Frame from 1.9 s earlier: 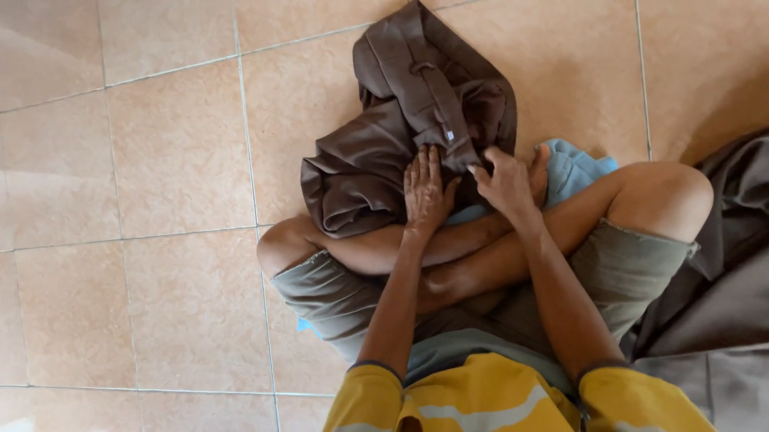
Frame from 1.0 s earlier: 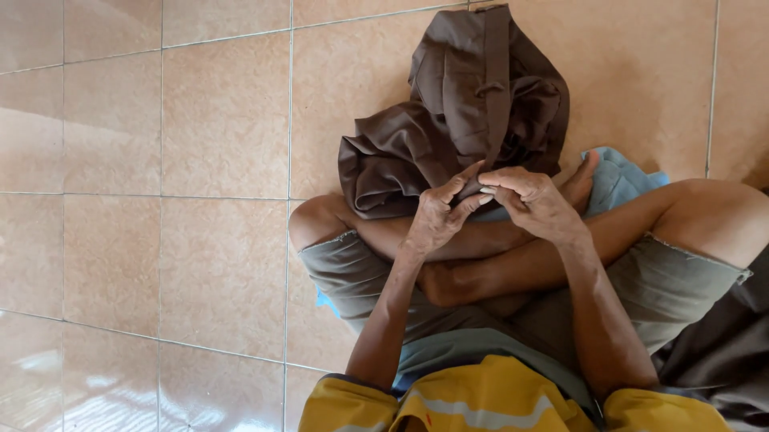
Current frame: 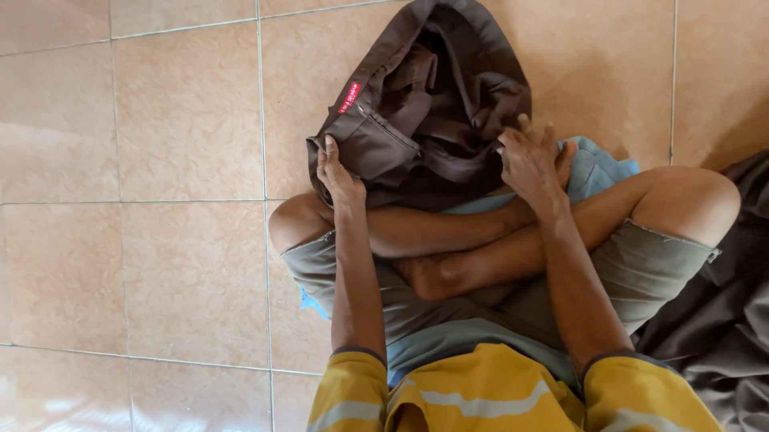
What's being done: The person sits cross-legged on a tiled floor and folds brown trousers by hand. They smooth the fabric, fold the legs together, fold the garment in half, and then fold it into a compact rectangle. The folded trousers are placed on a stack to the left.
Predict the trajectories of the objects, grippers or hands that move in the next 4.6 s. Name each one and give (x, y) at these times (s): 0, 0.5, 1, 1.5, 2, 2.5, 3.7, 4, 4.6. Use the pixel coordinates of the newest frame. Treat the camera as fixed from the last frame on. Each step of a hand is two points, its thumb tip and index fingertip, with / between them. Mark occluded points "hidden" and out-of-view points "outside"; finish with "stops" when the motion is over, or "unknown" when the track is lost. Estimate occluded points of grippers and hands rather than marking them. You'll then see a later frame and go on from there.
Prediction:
brown trousers: (427, 110) (435, 127) (447, 125) (426, 128) (414, 114) (411, 94) (459, 88) (458, 85) (465, 90)
left hand: (328, 136)/(325, 131) (473, 141)/(479, 124) (495, 157)/(504, 139) (409, 144)/(397, 135) (381, 70)/(377, 79) (230, 117)/(236, 115) (268, 149)/(276, 157) (273, 148)/(277, 156) (276, 148)/(277, 151)
right hand: (503, 147)/(507, 141) (513, 170)/(532, 139) (509, 196)/(513, 172) (474, 179)/(482, 154) (368, 179)/(371, 174) (572, 109)/(567, 106) (523, 122)/(544, 104) (552, 97)/(544, 86) (569, 112)/(556, 95)

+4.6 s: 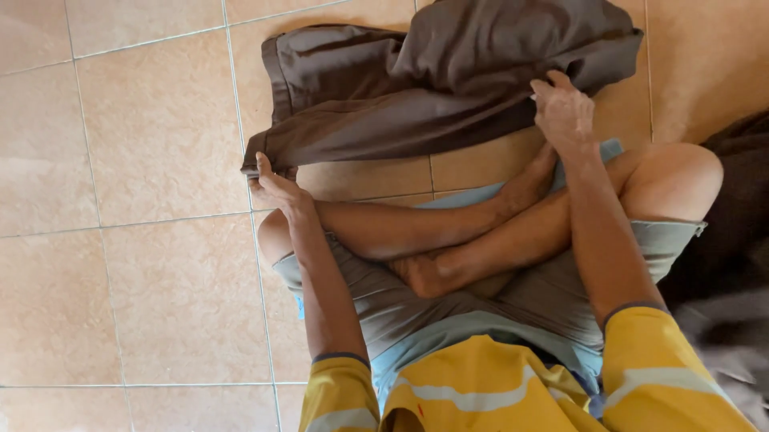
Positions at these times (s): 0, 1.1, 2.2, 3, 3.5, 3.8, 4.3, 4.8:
brown trousers: (447, 82) (453, 79) (432, 92) (420, 81) (358, 84) (397, 79) (404, 87) (419, 84)
left hand: (259, 154)/(260, 157) (256, 158)/(259, 163) (247, 160)/(247, 173) (408, 139)/(405, 103) (249, 123)/(246, 75) (247, 145)/(236, 108) (249, 183)/(249, 156) (278, 186)/(283, 165)
right hand: (550, 97)/(537, 81) (544, 121)/(534, 127) (502, 154)/(503, 132) (452, 123)/(440, 109) (456, 118)/(465, 93) (523, 25)/outside (500, 119)/(541, 80) (570, 83)/(573, 76)

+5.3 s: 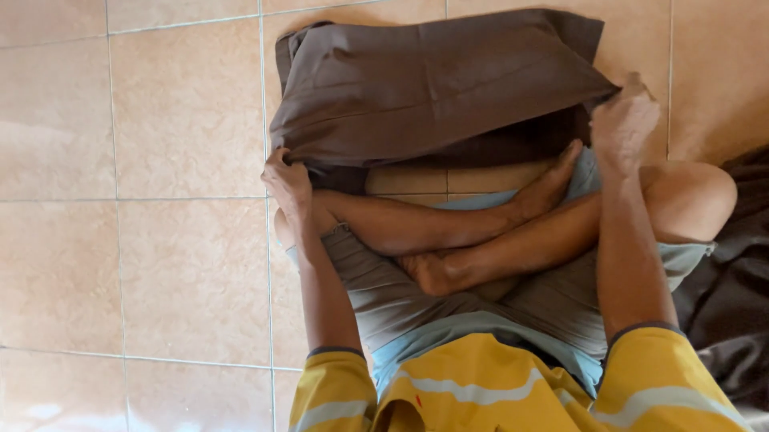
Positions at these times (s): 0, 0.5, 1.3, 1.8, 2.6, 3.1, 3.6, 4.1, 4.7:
brown trousers: (435, 90) (442, 90) (444, 74) (466, 84) (458, 26) (425, 90) (401, 94) (403, 91) (408, 91)
left hand: (287, 173)/(292, 151) (295, 153)/(295, 142) (311, 142)/(295, 129) (335, 164)/(335, 151) (230, 106)/(225, 97) (375, 139)/(364, 117) (371, 158)/(362, 135) (390, 161)/(376, 138) (405, 158)/(402, 154)
right hand: (615, 103)/(613, 96) (618, 85)/(606, 88) (644, 79)/(637, 72) (703, 73)/(709, 61) (717, 52)/(718, 34) (555, 123)/(561, 114) (547, 120)/(564, 121) (557, 103)/(583, 108) (589, 102)/(601, 106)

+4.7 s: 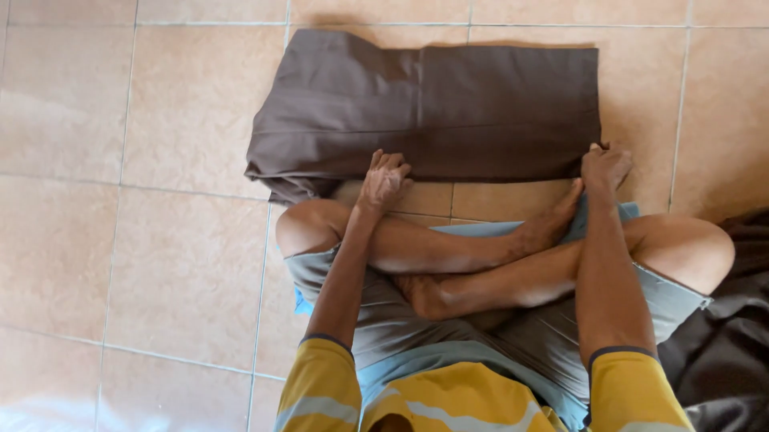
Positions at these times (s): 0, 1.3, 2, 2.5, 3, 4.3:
brown trousers: (421, 114) (380, 111) (464, 119) (431, 112) (425, 115) (411, 110)
left hand: (410, 179)/(408, 175) (421, 184)/(430, 166) (427, 176)/(417, 149) (424, 183)/(414, 146) (428, 178)/(422, 158) (409, 153)/(406, 125)
right hand: (594, 145)/(605, 151) (499, 134)/(515, 131) (587, 140)/(612, 128) (503, 101)/(496, 85) (590, 117)/(617, 114) (521, 138)/(526, 126)

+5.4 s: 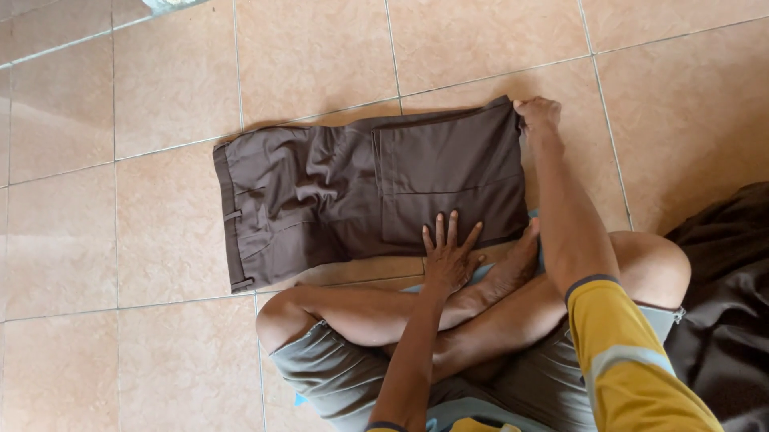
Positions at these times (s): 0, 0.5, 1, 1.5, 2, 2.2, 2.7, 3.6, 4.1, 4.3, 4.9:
brown trousers: (373, 190) (371, 185) (370, 189) (372, 181) (372, 180) (373, 184) (371, 190) (391, 182) (366, 194) (368, 197) (448, 182)
left hand: (483, 257)/(480, 222) (484, 256)/(480, 223) (483, 255)/(478, 219) (468, 239)/(447, 208) (426, 209)/(394, 214) (431, 204)/(402, 211) (394, 219)/(389, 216) (422, 218)/(418, 220) (381, 222)/(375, 222) (406, 209)/(399, 207) (464, 234)/(450, 212)
right hand: (512, 101)/(517, 101) (505, 91)/(510, 80) (514, 89)/(522, 90) (521, 146)/(541, 138) (524, 185)/(550, 172) (515, 178)/(552, 177) (514, 200)/(534, 190) (550, 169)/(573, 163) (503, 182)/(529, 175) (491, 167)/(507, 154) (588, 155)/(632, 142)

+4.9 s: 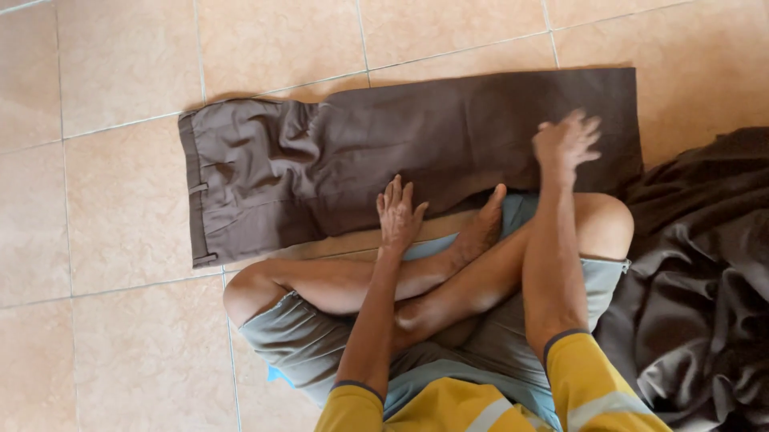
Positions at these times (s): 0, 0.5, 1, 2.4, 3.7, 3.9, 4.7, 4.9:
brown trousers: (411, 154) (389, 152) (334, 165) (340, 167) (331, 169) (324, 173) (340, 170) (341, 171)
left hand: (427, 203)/(413, 182) (391, 200)/(373, 174) (328, 216)/(310, 191) (271, 203)/(268, 201) (231, 206)/(190, 229) (320, 168)/(307, 149) (356, 128)/(351, 108) (352, 119)/(351, 107)
right hand: (540, 127)/(578, 113) (484, 148)/(506, 130) (510, 151)/(534, 138) (434, 158)/(454, 135) (460, 154)/(488, 150) (430, 159)/(453, 131) (429, 173)/(468, 144) (432, 173)/(470, 144)

